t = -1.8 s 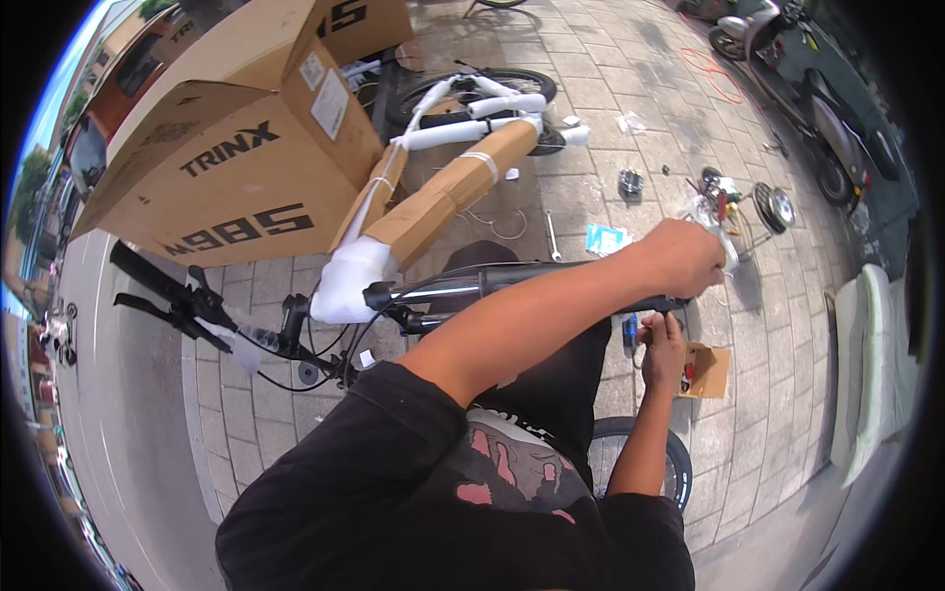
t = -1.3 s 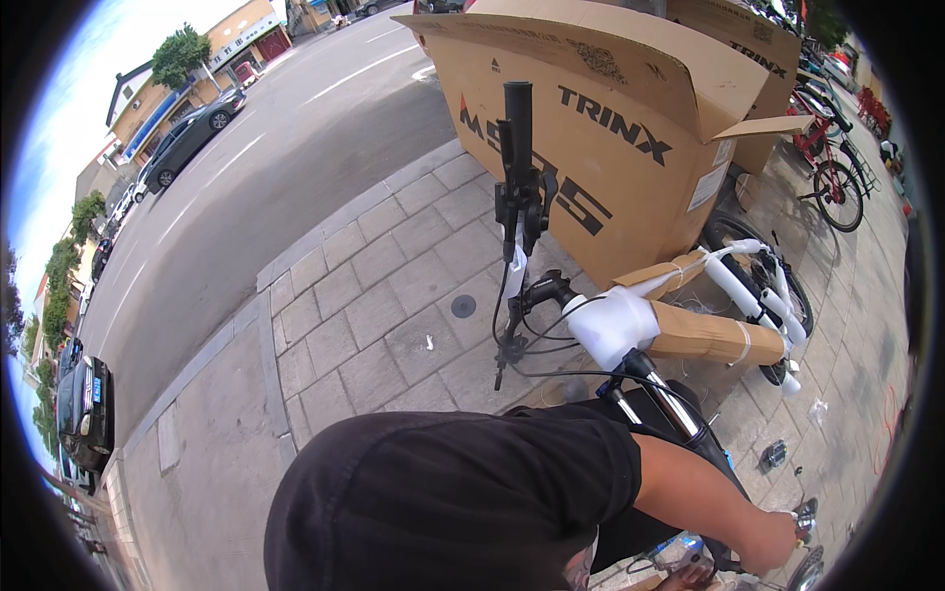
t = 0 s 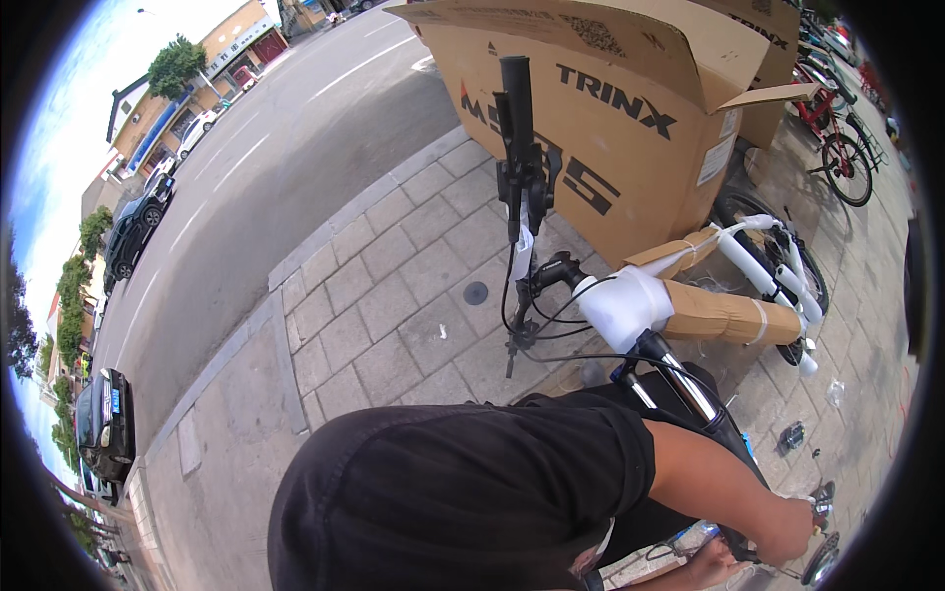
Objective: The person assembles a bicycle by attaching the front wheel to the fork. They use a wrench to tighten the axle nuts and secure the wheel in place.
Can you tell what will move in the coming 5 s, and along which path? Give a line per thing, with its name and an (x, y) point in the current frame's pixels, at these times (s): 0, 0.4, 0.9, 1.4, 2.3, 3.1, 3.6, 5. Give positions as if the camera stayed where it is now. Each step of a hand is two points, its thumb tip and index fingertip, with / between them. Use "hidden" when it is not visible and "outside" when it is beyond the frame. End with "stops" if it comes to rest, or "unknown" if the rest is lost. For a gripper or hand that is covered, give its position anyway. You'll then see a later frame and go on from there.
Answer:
black plastic fork spacer: hidden hidden hidden hidden hidden (747, 555) (762, 563) outside
left hand: (766, 559)/(768, 548) (764, 562)/(766, 551) (765, 562)/(767, 551) (767, 561)/(769, 552) (765, 561)/(765, 555) (778, 563)/(780, 544) (779, 558)/(780, 540) (785, 564)/(793, 547)
right hand: (744, 564)/(749, 543) (726, 576)/(732, 553) (735, 576)/(737, 554) (730, 581)/(733, 559) (737, 574)/(733, 557) (738, 571)/(748, 544) (733, 562)/(742, 538) outside/(746, 582)

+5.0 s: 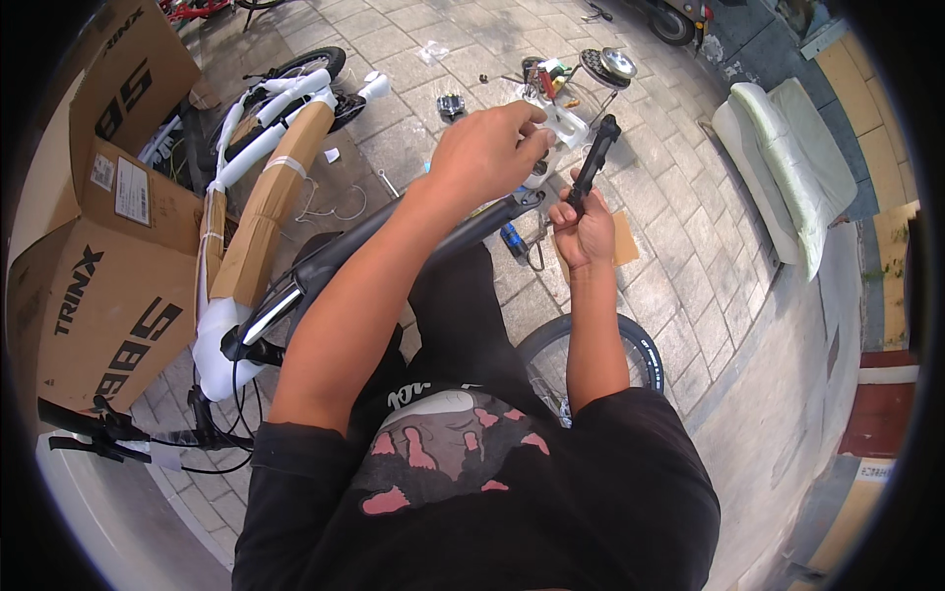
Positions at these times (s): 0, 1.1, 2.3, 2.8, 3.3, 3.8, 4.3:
black plastic fork spacer: (594, 160) (471, 201) (461, 286) (463, 293) (465, 298) (454, 254) (453, 243)
quick-release skewer rod: (585, 174) hidden (430, 291) (433, 295) (432, 301) (431, 305) (470, 282)
left hand: (550, 137)/(534, 125) (444, 244)/(465, 218) (422, 322)/(406, 293) (425, 326)/(409, 298) (436, 322)/(424, 298) (424, 287)/(446, 266) (456, 274)/(475, 251)
right hand: (586, 184)/(575, 172) (491, 261)/(473, 251) (458, 263)/(466, 262) (468, 276)/(468, 263) (477, 271)/(460, 269) (483, 299)/(468, 295) (464, 319)/(482, 312)

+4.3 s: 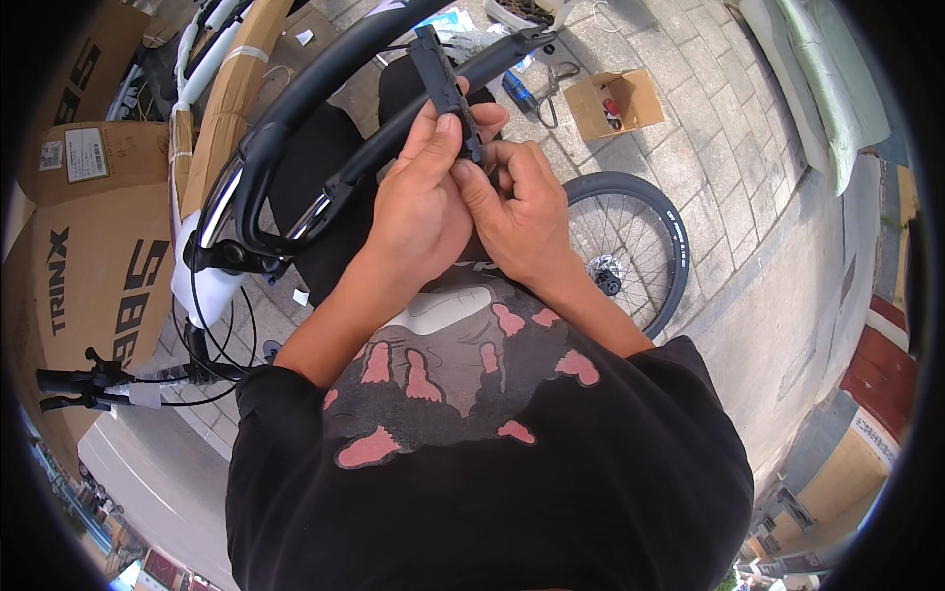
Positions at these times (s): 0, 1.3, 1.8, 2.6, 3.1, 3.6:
black plastic fork spacer: (446, 95) (568, 132) (552, 144) (552, 144) (552, 144) hidden
quick-release skewer rod: (464, 126) (596, 219) (567, 239) (546, 239) (722, 290) (709, 306)
front wheel with black knobby tire: (605, 272) (605, 272) (605, 272) (606, 268) (678, 286) (714, 240)
left hand: (443, 115)/(467, 88) (567, 126)/(554, 82) (384, 76)/(391, 47) (513, 161)/(524, 138) (621, 231)/(631, 212) (740, 205)/(739, 164)
right hand: (460, 172)/(484, 163) (609, 232)/(591, 233) (577, 215)/(569, 222) (550, 223)/(556, 225) (736, 265)/(739, 275) (735, 290)/(731, 303)

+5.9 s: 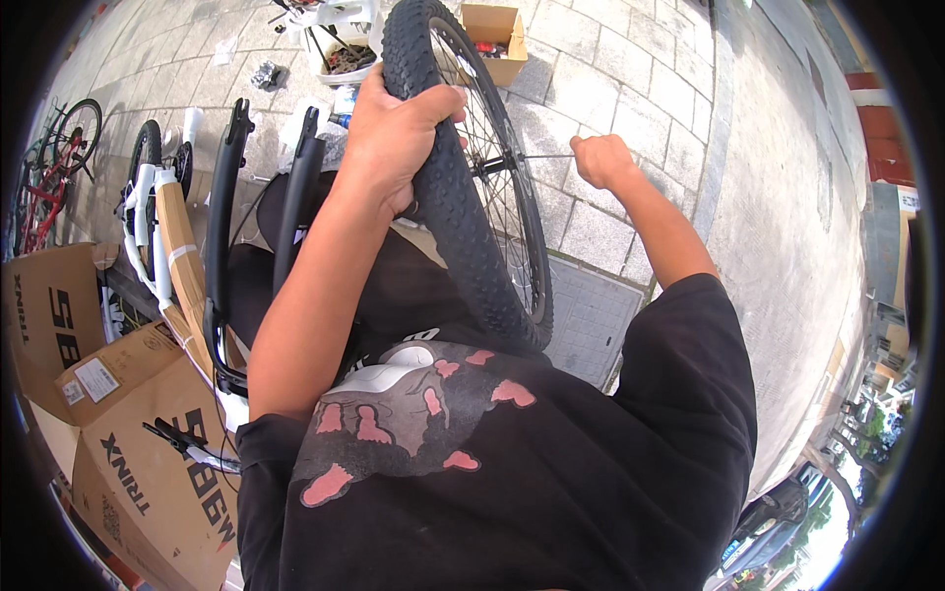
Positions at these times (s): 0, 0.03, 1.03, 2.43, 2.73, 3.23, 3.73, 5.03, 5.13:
quick-release skewer rod: (549, 155) (549, 155) (512, 159) hidden (468, 168) (504, 160) (544, 150) (547, 183) (548, 181)
front wheel with black knobby tire: (484, 167) (484, 167) (478, 164) (449, 184) (449, 184) (478, 170) (517, 164) (574, 187) (575, 185)
small black skewer nut: hidden hidden hidden (346, 60) (307, 130) hidden hidden hidden (484, 186)
left hand: (465, 92)/(435, 75) (464, 92)/(434, 75) (463, 91)/(432, 76) (289, 80)/(352, 41) (274, 104)/(298, 113) (287, 85)/(311, 107) (377, 14)/(405, 43) (496, 180)/(499, 174) (500, 181)/(502, 177)
right hand: (585, 156)/(586, 155) (585, 155)/(586, 154) (537, 160)/(536, 153) (359, 22)/(329, 33) (428, 54)/(389, 80) (579, 71)/(588, 77) (509, 162)/(550, 140) (568, 185)/(576, 199) (568, 183)/(576, 197)

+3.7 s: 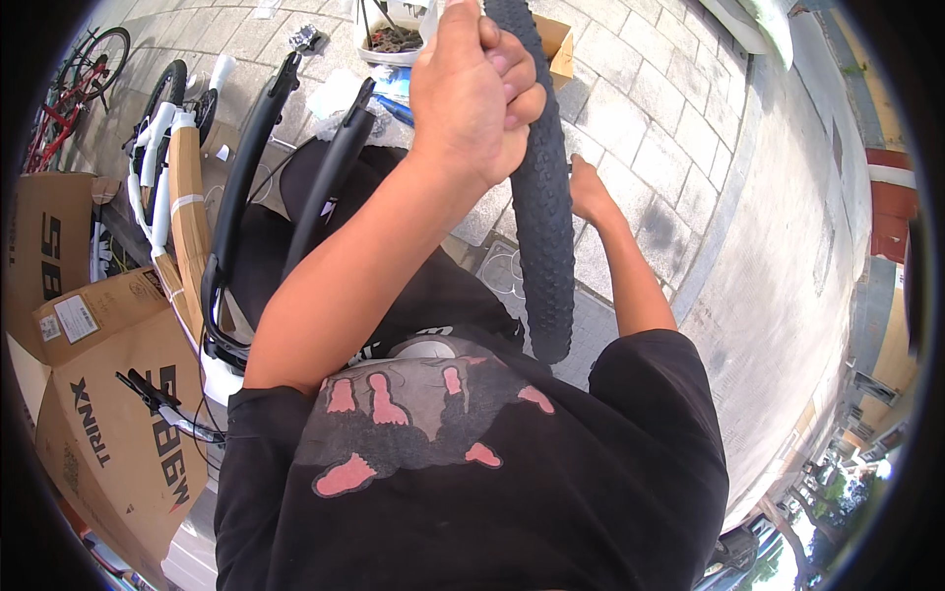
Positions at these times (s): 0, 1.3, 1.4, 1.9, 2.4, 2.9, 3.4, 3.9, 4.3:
quick-release skewer rod: (570, 168) (566, 200) stops
front wheel with black knobby tire: (543, 177) (593, 209) stops
small black skewer nut: hidden hidden (512, 193) hidden hidden hidden hidden hidden (536, 190)
left hand: (468, 1)/(490, 38) (526, 190)/(528, 185) (529, 192)/(530, 187) (530, 182)/(535, 189) (532, 188)/(538, 189) (532, 191)/(542, 193) (525, 184)/(528, 191) (535, 179)/(535, 186) (535, 186)/(537, 192)
right hand: (537, 174)/(577, 160) (588, 207)/(592, 221) stops

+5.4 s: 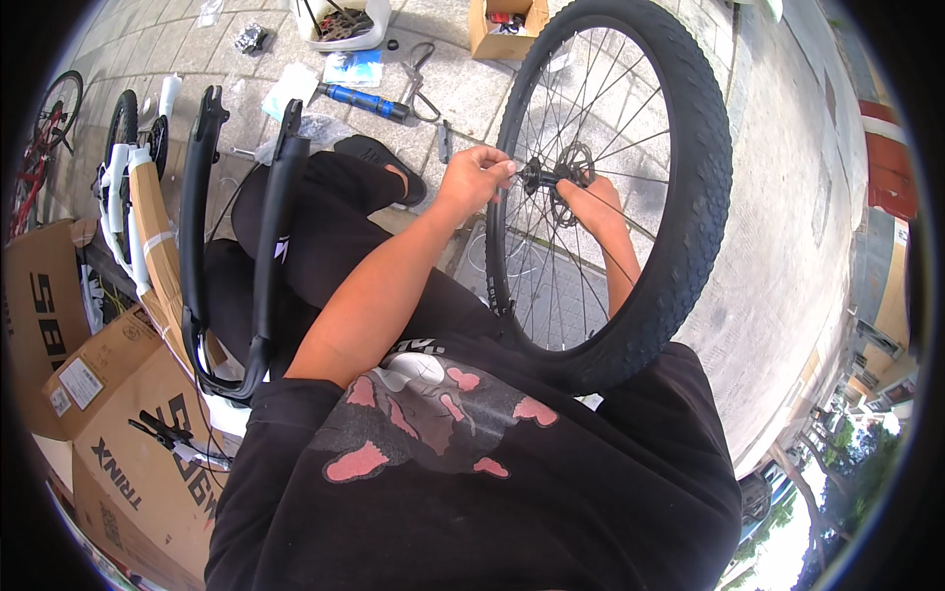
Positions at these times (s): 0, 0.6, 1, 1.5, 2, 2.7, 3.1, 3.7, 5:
bicycle frame with black fork and packing wrap: (224, 409) (224, 409) (224, 409) (224, 409) (224, 409) (224, 409) (224, 409) (181, 456) (44, 319)
quick-release skewer rod: (542, 177) (545, 179) (541, 172) (566, 181) (594, 182) (592, 131) (589, 140) (561, 143) (552, 160)
front wheel with black knobby tire: (576, 185) (578, 186) (573, 177) (581, 187) (603, 192) (603, 142) (607, 151) (580, 155) (567, 163)
small black skewer nut: (512, 171) (501, 176) (510, 168) (545, 172) hidden hidden hidden hidden hidden
left hand: (515, 166)/(510, 166) (503, 193)/(479, 168) (520, 190)/(486, 177) (533, 184)/(524, 167) (235, 378)/(231, 346) (289, 503)/(285, 473) (237, 445)/(243, 441) (195, 488)/(189, 480) unknown
right hand: (562, 184)/(571, 190) (563, 186)/(571, 190) (566, 179)/(574, 184) (621, 166)/(626, 151) (706, 158)/(690, 138) (714, 69)/(687, 61) (744, 60)/(710, 51) (712, 23)/(693, 39) (685, 16)/(662, 41)

